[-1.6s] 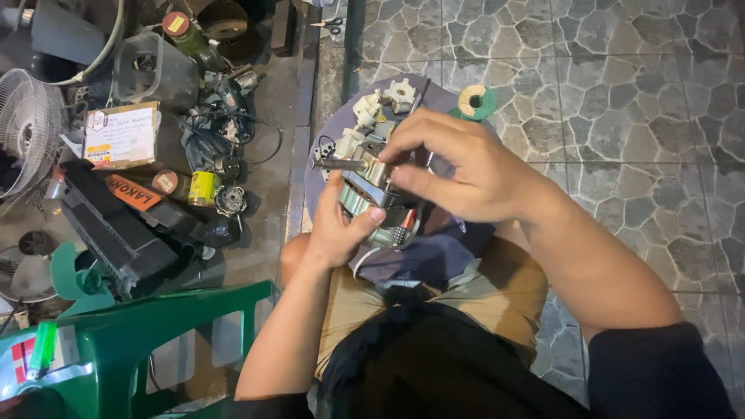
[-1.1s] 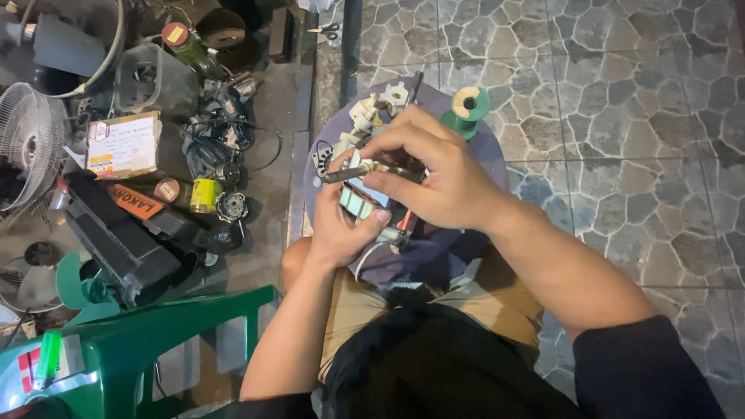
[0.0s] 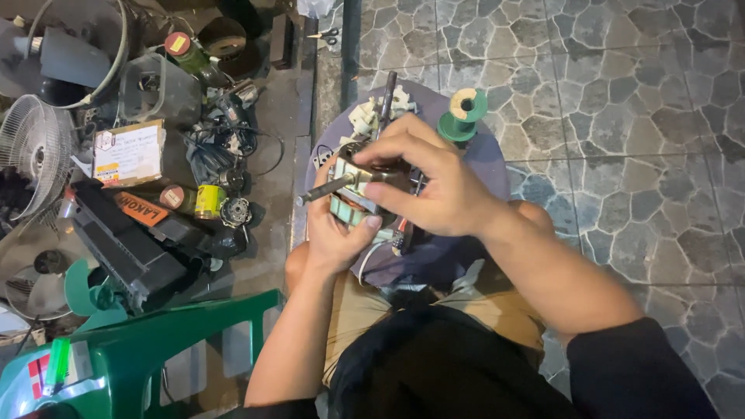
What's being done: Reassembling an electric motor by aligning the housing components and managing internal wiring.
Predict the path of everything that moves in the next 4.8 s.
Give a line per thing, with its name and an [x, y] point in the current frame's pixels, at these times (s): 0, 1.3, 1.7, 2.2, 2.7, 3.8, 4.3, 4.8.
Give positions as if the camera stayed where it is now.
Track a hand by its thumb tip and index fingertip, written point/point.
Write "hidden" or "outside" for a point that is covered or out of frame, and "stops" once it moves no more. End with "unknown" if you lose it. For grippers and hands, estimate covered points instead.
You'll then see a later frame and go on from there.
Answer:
brass-colored fan motor: [368, 186] [368, 183] [369, 185] [368, 183] [346, 169] [335, 171] [300, 184] [333, 194]
left hand: [376, 221]/[343, 159] [377, 218]/[343, 157] [376, 220]/[342, 159] [379, 214]/[349, 159] [385, 192]/[303, 149] [354, 202]/[301, 159] [264, 204]/[301, 162] [309, 201]/[319, 179]
right hand: [370, 193]/[360, 161] [368, 191]/[360, 162] [382, 193]/[369, 161] [368, 191]/[365, 155] [383, 182]/[381, 176] [444, 174]/[448, 159] [462, 178]/[463, 174] [462, 187]/[462, 180]

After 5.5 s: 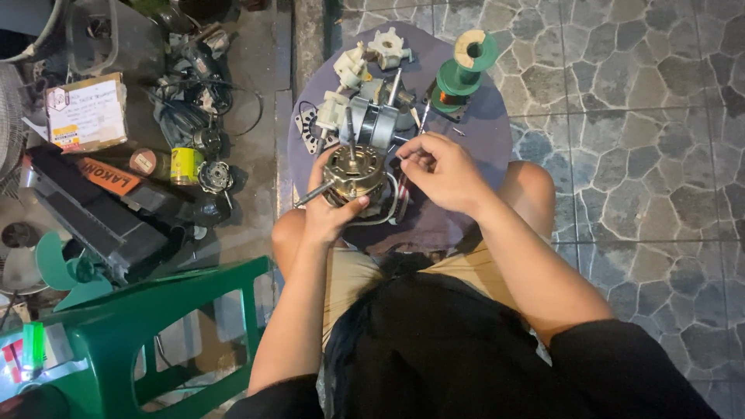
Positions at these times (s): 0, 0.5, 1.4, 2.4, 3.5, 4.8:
brass-colored fan motor: [354, 177] [345, 176] [344, 173] stops
small silver screw: [398, 157] [390, 162] [381, 164] [363, 162] [351, 158] [363, 146]
left hand: [370, 203]/[336, 149] [343, 197]/[326, 150] [330, 189]/[312, 146] [358, 172]/[358, 160] [344, 166]/[344, 155] [374, 173]/[364, 164]
right hand: [406, 167]/[401, 157] [399, 170]/[392, 162] [389, 171]/[385, 163] [369, 167]/[366, 155] [361, 156]/[359, 165] [373, 140]/[369, 140]

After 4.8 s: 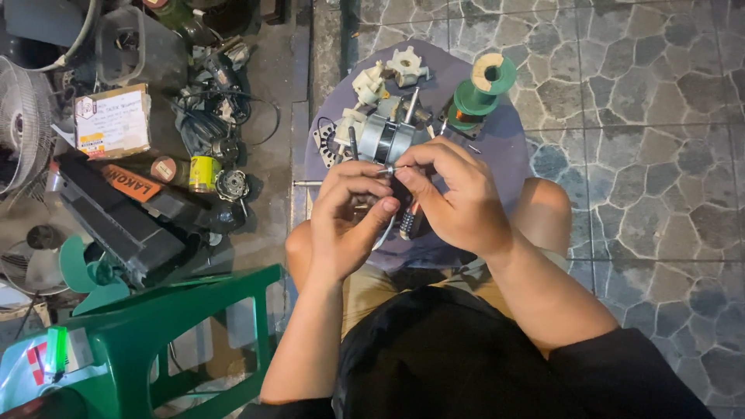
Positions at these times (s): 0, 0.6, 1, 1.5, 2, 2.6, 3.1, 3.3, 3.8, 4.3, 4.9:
small silver screw: [389, 171] [394, 170] [394, 163] [388, 170] [386, 166] [390, 164] [392, 159] [395, 157] [394, 161] [386, 168] [381, 154]
left hand: [398, 198]/[388, 188] [393, 184]/[374, 151] [388, 167]/[385, 158] [398, 181]/[378, 155] [381, 164]/[382, 157] [379, 162]/[377, 155] [392, 172]/[376, 143] [398, 180]/[385, 163] [403, 183]/[376, 152] [385, 169]/[385, 158] [370, 159]/[366, 155]
right hand: [400, 167]/[396, 167] [406, 165]/[399, 166] [403, 166]/[399, 157] [405, 162]/[402, 160] [402, 158]/[394, 166] [396, 165]/[394, 154] [402, 156]/[398, 150] [404, 154]/[400, 151] [403, 158]/[399, 155] [401, 158]/[397, 171] [392, 163]/[390, 152]

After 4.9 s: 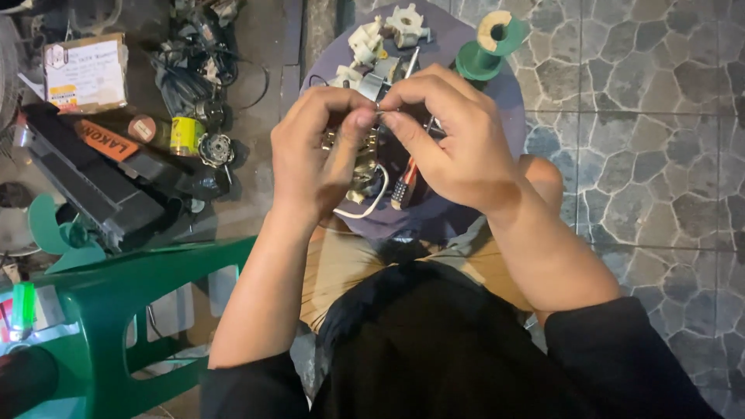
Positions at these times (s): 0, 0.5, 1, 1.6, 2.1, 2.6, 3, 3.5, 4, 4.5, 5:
small silver screw: [380, 112] [379, 111] [382, 108] [383, 107] [387, 108] [374, 121] [375, 117] [374, 111] [391, 110] [370, 149] [369, 151]
left hand: [367, 117]/[363, 113] [379, 119]/[368, 104] [367, 120]/[361, 81] [368, 101]/[369, 144] [389, 130]/[380, 103] [358, 101]/[362, 146] [365, 117]/[367, 139] [363, 117]/[367, 130] [342, 110]/[347, 110] [350, 138]/[345, 127] [355, 141]/[351, 131]
right hand: [391, 121]/[390, 108] [395, 118]/[394, 103] [399, 116]/[397, 103] [399, 118]/[395, 107] [401, 116]/[403, 102] [387, 130]/[387, 117] [384, 126]/[383, 102] [383, 127]/[381, 113] [404, 117]/[395, 100] [380, 156]/[375, 153] [373, 152]/[371, 154]

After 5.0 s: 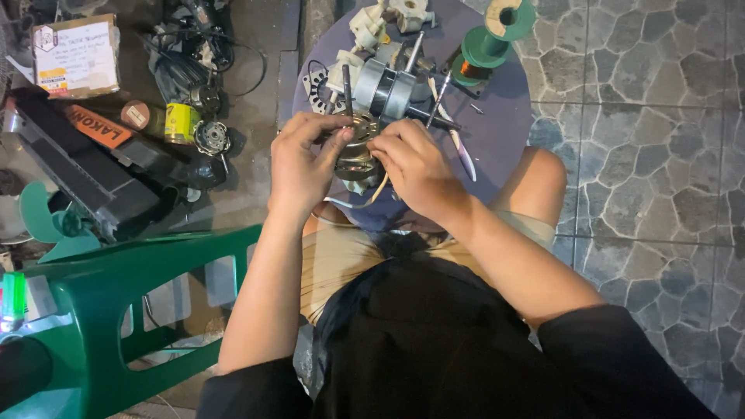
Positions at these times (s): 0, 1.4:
left hand: [353, 132]/[349, 123] [376, 172]/[355, 120]
right hand: [371, 144]/[370, 146] [412, 126]/[412, 116]

